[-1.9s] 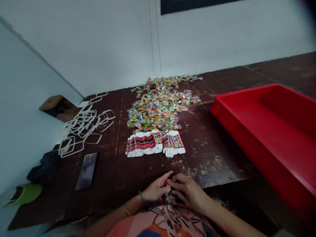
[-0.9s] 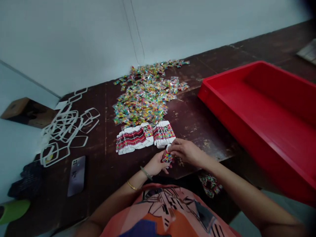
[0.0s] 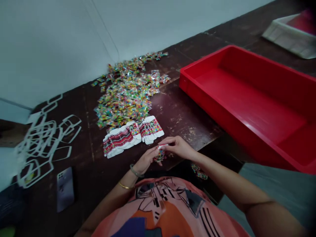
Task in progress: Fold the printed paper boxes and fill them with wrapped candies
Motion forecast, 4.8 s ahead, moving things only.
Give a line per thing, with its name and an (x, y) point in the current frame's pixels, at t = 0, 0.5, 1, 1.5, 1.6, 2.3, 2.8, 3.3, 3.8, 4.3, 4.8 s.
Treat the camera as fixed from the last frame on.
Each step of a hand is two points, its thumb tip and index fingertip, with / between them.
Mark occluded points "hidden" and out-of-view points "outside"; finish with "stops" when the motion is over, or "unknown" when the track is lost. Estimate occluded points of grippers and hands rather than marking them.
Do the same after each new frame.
colorful printed paper box: hidden (154, 127) (149, 143) (159, 162) (160, 161) (151, 158) (154, 168) (153, 176) (149, 177) (138, 176) (150, 144)
clear-wrapped candy packet: hidden hidden hidden hidden hidden hidden hidden hidden hidden (144, 108) (151, 135)
left hand: (159, 150)/(165, 148) (157, 149)/(160, 148) (156, 146)/(159, 144) (167, 170)/(169, 167) (168, 170)/(167, 167) (157, 158)/(159, 161) (154, 165)/(154, 160) (153, 168)/(153, 154) (153, 173)/(157, 159) (137, 179)/(139, 172) (153, 149)/(153, 140)
right hand: (162, 149)/(158, 147) (173, 149)/(167, 142) (160, 150)/(154, 145) (164, 157)/(160, 156) (164, 158)/(160, 156) (157, 153)/(157, 151) (159, 157)/(159, 158) (152, 167)/(151, 170) (154, 169)/(147, 171) (148, 111)/(143, 108) (156, 136)/(154, 135)

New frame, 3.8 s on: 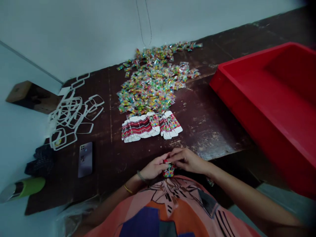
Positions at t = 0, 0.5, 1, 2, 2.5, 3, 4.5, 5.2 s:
colorful printed paper box: (168, 170) (156, 165) (171, 138) (172, 144) (170, 147) stops
clear-wrapped candy packet: hidden (168, 99) (176, 129) hidden hidden hidden hidden hidden
left hand: (172, 167)/(176, 154) (154, 168)/(156, 162) (175, 143)/(174, 134) (173, 138)/(179, 139) (172, 138)/(177, 142) (168, 139)/(176, 143) (170, 139)/(175, 145) (172, 148)/(174, 142)
right hand: (174, 163)/(166, 163) (172, 104)/(168, 99) (182, 131)/(180, 130) (179, 139)/(172, 137) (176, 141)/(170, 141) (175, 142)/(168, 139) stops

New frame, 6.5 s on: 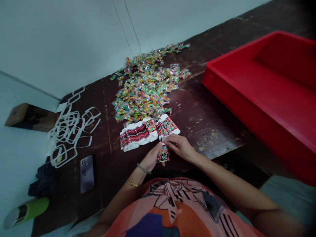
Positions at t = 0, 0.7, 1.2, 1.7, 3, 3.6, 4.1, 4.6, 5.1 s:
colorful printed paper box: hidden (170, 125) (166, 138) (170, 160) (172, 176) (157, 166) (170, 156) (169, 157) (170, 154)
clear-wrapped candy packet: hidden hidden hidden hidden hidden (166, 111) (169, 143) hidden hidden
left hand: (163, 145)/(168, 145) (168, 143)/(174, 144) (171, 142)/(172, 139) (180, 162)/(175, 161) (170, 170)/(172, 154) (155, 176)/(160, 169) (175, 159)/(174, 151) (165, 148)/(175, 153) (171, 150)/(176, 146)
right hand: (167, 144)/(163, 144) (188, 136)/(187, 134) (174, 139)/(171, 134) (172, 157)/(175, 159) (175, 170)/(167, 169) (171, 111)/(168, 109) (170, 146)/(170, 146) (176, 148)/(172, 145) (174, 151)/(170, 147)

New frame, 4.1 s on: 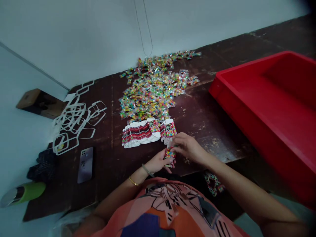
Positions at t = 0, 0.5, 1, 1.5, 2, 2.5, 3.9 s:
colorful printed paper box: hidden hidden hidden hidden (171, 130) (167, 145) (167, 179)
left hand: (175, 161)/(175, 153) (166, 149)/(175, 156) (172, 152)/(177, 149) (173, 153)/(177, 148) (169, 148)/(171, 147) (171, 146)/(173, 143) (168, 169)/(171, 156)
right hand: (172, 148)/(172, 148) (177, 150)/(174, 148) (176, 153)/(172, 149) (176, 150)/(169, 146) (184, 145)/(184, 143) (174, 145)/(173, 140) (169, 171)/(167, 176)

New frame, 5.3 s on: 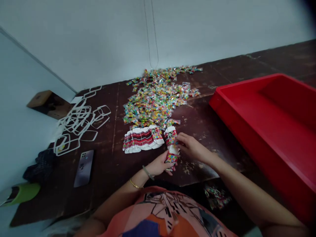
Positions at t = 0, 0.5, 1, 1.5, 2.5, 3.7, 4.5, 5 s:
colorful printed paper box: (171, 159) (170, 162) (174, 160) (178, 168) hidden hidden hidden hidden
colorful printed paper box: hidden hidden hidden hidden (173, 139) (173, 173) (167, 185) (163, 189)
left hand: (175, 164)/(176, 152) (168, 151)/(176, 160) (175, 157)/(180, 153) (182, 165)/(185, 164) (172, 145)/(172, 138) (176, 171)/(172, 160) (169, 175)/(177, 169) (164, 184)/(170, 167)
right hand: (177, 147)/(175, 148) (177, 153)/(174, 150) (177, 154)/(173, 151) (184, 162)/(181, 160) (182, 144)/(180, 143) (182, 167)/(180, 166) (169, 172)/(169, 183) (168, 187)/(163, 188)

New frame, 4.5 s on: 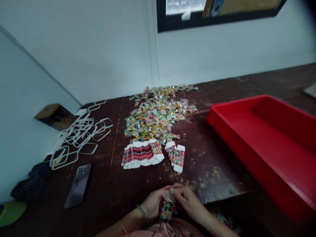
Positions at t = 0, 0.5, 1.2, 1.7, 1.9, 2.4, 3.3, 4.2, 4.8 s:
colorful printed paper box: (167, 207) (163, 213) (158, 182) (172, 184) (171, 182) (174, 182) (184, 190) hidden hidden
colorful printed paper box: (179, 159) (179, 159) (179, 159) (179, 159) (179, 159) (179, 159) (179, 159) (174, 176) (177, 193)
clear-wrapped candy packet: (175, 136) (175, 136) (163, 172) (174, 172) hidden hidden hidden hidden hidden
left hand: (169, 196)/(177, 189) (164, 206)/(170, 185) (162, 184)/(159, 178) (177, 194)/(176, 178) (171, 179)/(174, 177) (176, 182)/(179, 177) (185, 183)/(189, 182) (184, 185)/(182, 184) (178, 191)/(174, 179)
right hand: (170, 191)/(170, 205) (168, 209)/(163, 210) (172, 170)/(173, 170) (175, 174)/(176, 177) (179, 174)/(176, 172) (178, 181)/(172, 176) (192, 185)/(185, 179) (178, 175)/(175, 171) (186, 184)/(182, 177)

